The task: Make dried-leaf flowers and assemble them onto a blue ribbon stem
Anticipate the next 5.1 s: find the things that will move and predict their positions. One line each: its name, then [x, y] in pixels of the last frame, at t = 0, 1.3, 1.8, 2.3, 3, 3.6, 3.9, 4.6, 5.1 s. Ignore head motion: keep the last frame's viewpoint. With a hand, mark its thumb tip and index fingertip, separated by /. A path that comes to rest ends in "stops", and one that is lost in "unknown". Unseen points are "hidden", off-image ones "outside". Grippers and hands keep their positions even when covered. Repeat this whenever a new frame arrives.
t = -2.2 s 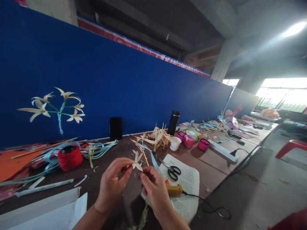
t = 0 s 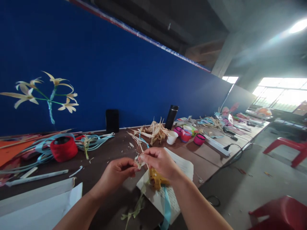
small dried-leaf flower: [140, 162] [140, 167] [140, 166] [139, 169] [133, 156] [132, 153] [132, 152] [131, 154] [132, 155]
left hand: [138, 168]/[138, 170] [139, 173]/[136, 178] [139, 172]/[138, 175] [139, 175]/[139, 177] [130, 159]/[131, 157] [132, 158]/[130, 157] [132, 156]/[128, 156] [132, 158]/[133, 158] [136, 160]/[137, 156]
right hand: [142, 156]/[140, 161] [139, 161]/[138, 167] [140, 160]/[137, 167] [139, 161]/[139, 170] [141, 157]/[138, 163] [139, 158]/[138, 163] [137, 158]/[137, 162] [137, 157]/[136, 161] [140, 156]/[139, 161]

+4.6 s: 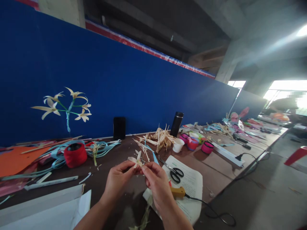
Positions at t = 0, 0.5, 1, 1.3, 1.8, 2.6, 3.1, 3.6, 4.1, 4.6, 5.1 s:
small dried-leaf flower: [138, 162] [139, 163] [136, 163] [136, 163] [135, 163] [121, 157] [123, 159] [125, 159] [132, 160] [137, 166] [136, 165]
single dried-leaf petal: [137, 152] [137, 152] [137, 152] [137, 152] [137, 152] [137, 152] [138, 153] [140, 155] [141, 156] stops
left hand: [139, 166]/[139, 166] [143, 168]/[144, 164] [137, 167]/[140, 166] [136, 166]/[139, 165] [133, 166]/[136, 164] [125, 157]/[124, 158] [125, 159]/[124, 161] [126, 161]/[127, 163] [133, 163]/[134, 164] [136, 167]/[138, 169] [135, 166]/[137, 165]
right hand: [143, 166]/[142, 170] [146, 165]/[145, 170] [145, 167]/[144, 172] [144, 166]/[142, 170] [146, 164]/[144, 169] [152, 154]/[150, 156] [138, 148]/[139, 145] [134, 146]/[135, 144] [144, 155]/[146, 156] [146, 156]/[146, 157] [147, 159]/[146, 159]

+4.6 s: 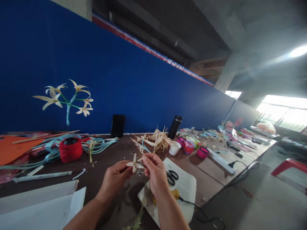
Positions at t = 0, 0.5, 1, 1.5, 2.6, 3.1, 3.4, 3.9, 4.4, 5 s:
small dried-leaf flower: [135, 165] [133, 164] [130, 160] [131, 159] [130, 158] [130, 159] [132, 159] [134, 161] [136, 164] [138, 167]
right hand: [144, 156]/[144, 157] [145, 159]/[144, 159] [141, 165]/[140, 163] [140, 165]/[139, 161] [142, 162]/[141, 164] [143, 160]/[142, 163] [141, 163]/[140, 166] [139, 167]/[136, 165] [146, 160]/[145, 161] [145, 162]/[144, 164]

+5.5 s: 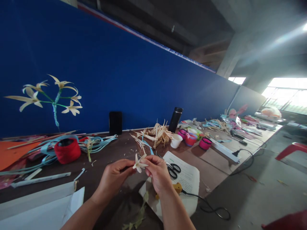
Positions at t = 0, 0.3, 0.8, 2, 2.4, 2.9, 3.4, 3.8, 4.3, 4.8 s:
small dried-leaf flower: [138, 165] [138, 165] [135, 163] [129, 158] [130, 158] [132, 159] stops
yellow hot glue gun: [177, 188] [177, 188] [177, 188] [159, 183] [158, 185] [151, 185] stops
left hand: [136, 168]/[138, 166] [136, 168]/[137, 165] [136, 167]/[135, 168] [132, 162]/[130, 165] [133, 162]/[132, 164] [135, 163]/[133, 165] stops
right hand: [142, 160]/[143, 162] [142, 160]/[142, 163] [143, 159]/[143, 161] [172, 191]/[164, 181] [163, 194]/[160, 192] [156, 192]/[155, 193] [158, 194]/[157, 194] [156, 192]/[157, 194] stops

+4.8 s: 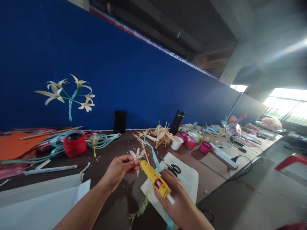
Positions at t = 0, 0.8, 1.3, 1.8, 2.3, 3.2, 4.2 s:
small dried-leaf flower: [137, 156] [137, 156] [137, 157] [137, 156] [137, 156] [139, 159] [142, 161]
yellow hot glue gun: [155, 179] [155, 179] [155, 179] [155, 180] [162, 181] [156, 185] [156, 185]
right hand: [158, 188]/[160, 191] [158, 188]/[160, 191] [158, 188]/[160, 191] [159, 188]/[161, 192] [166, 191]/[165, 188] [156, 169]/[151, 160] [152, 153]/[148, 154]

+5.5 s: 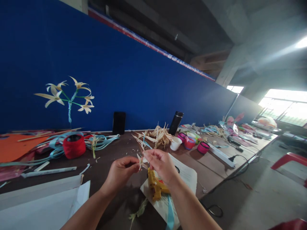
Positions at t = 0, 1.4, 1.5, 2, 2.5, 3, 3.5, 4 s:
small dried-leaf flower: [141, 162] [143, 161] [143, 161] [141, 162] [139, 156] stops
left hand: [140, 165]/[141, 167] [141, 165]/[141, 166] [140, 164]/[141, 166] [140, 165]/[141, 167] [141, 161]/[139, 163] [138, 158]/[136, 162] stops
right hand: [146, 153]/[143, 155] [149, 149]/[145, 148] [151, 149]/[146, 148] [149, 150]/[143, 153] [151, 153]/[147, 152] [139, 160]/[138, 157] stops

